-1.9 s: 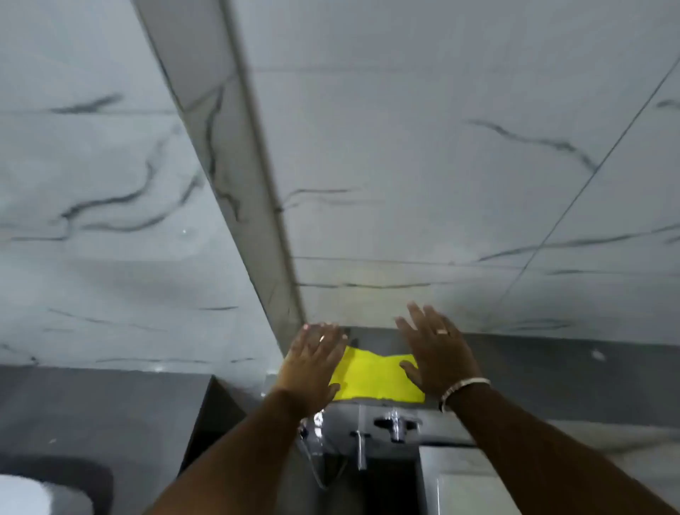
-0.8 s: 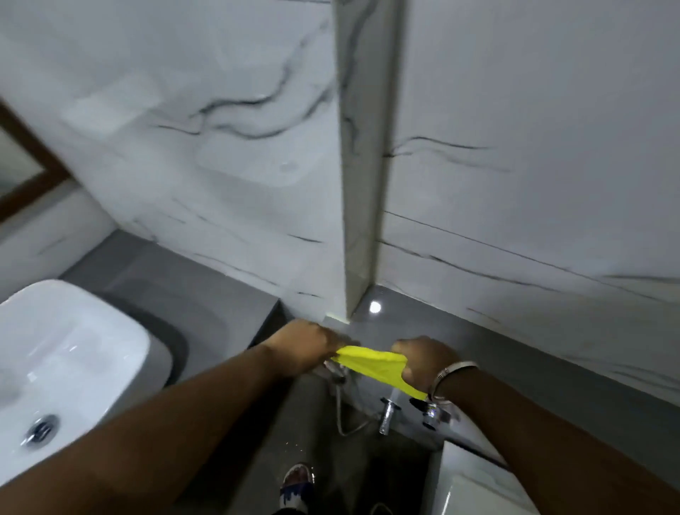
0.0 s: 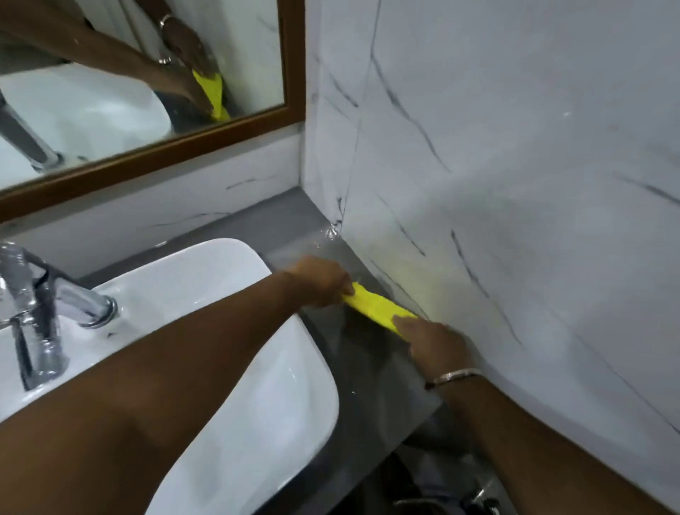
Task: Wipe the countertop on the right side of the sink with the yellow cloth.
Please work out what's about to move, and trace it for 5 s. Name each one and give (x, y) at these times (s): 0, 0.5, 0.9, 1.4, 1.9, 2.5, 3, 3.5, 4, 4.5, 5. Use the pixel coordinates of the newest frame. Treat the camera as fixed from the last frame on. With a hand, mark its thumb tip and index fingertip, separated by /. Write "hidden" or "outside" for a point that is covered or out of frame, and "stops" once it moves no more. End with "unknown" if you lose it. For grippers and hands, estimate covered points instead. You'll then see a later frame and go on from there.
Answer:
yellow cleaning cloth: (379, 308) (368, 323) (327, 250) (365, 302) (392, 361) (375, 312) (361, 311) (347, 339) (367, 414) (335, 470) (315, 484)
left hand: (337, 302)/(343, 295) (299, 302)/(276, 251) (300, 300)/(279, 249) (302, 300)/(282, 250) (333, 352)/(309, 283) (335, 350)/(314, 280) (338, 349)/(314, 276) (332, 353)/(309, 281) (330, 354)/(304, 284) (281, 478)/(261, 418) outside
right hand: (406, 345)/(390, 324) (358, 354)/(353, 322) (317, 258)/(314, 243) (352, 308)/(343, 283) (384, 378)/(363, 345) (365, 330)/(364, 298) (349, 318)/(337, 291) (325, 360)/(303, 331) (350, 434)/(331, 404) (329, 509)/(306, 470) outside/(273, 492)

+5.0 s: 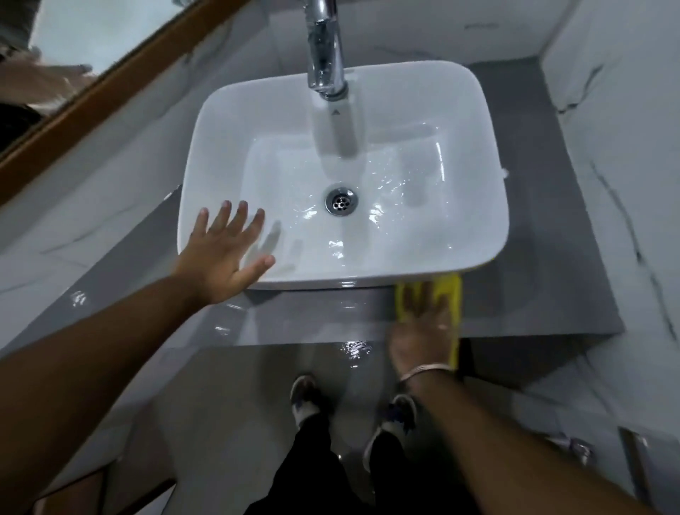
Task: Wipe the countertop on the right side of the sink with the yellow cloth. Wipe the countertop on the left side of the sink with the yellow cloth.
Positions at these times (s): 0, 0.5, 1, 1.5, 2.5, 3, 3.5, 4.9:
yellow cleaning cloth: (429, 313) (468, 309) (322, 317) (284, 320) (292, 323) (204, 317) (199, 297) (88, 336)
left hand: (271, 255)/(260, 213) (266, 250)/(254, 207) (262, 254)/(253, 210) (259, 255)/(254, 212) (307, 328)/(295, 298) (214, 324)/(211, 298) (209, 286)/(205, 260) (88, 321)/(56, 330)
right hand: (388, 334)/(390, 302) (444, 316)/(453, 286) (326, 333)/(310, 290) (264, 342)/(270, 307) (336, 244)/(357, 215) (209, 255)/(231, 231) (201, 252)/(224, 232) (203, 252)/(226, 239)

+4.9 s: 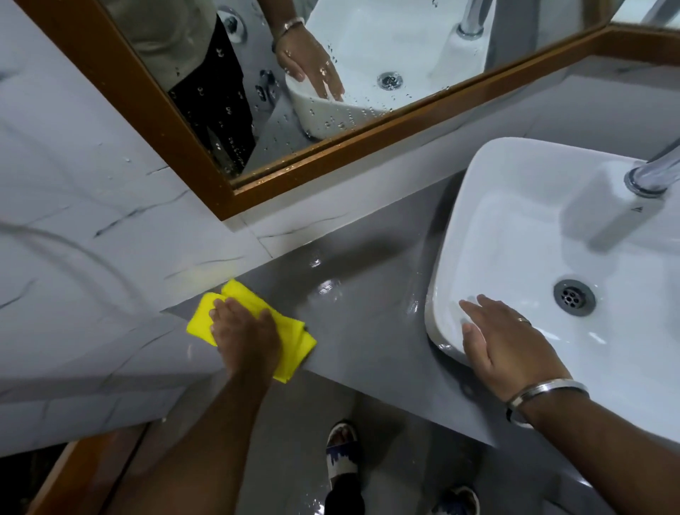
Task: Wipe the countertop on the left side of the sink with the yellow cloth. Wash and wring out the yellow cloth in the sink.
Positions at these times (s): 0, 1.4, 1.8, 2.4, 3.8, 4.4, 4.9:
yellow cleaning cloth: (252, 329) (349, 349) (422, 363) outside outside outside (675, 302)
left hand: (259, 316)/(224, 311) (315, 355)/(316, 350) (351, 370)/(356, 315) outside/(664, 312) outside outside (598, 262)/(605, 248)
right hand: (469, 323)/(462, 302) (374, 382)/(383, 354) (410, 389)/(408, 389) outside outside outside outside

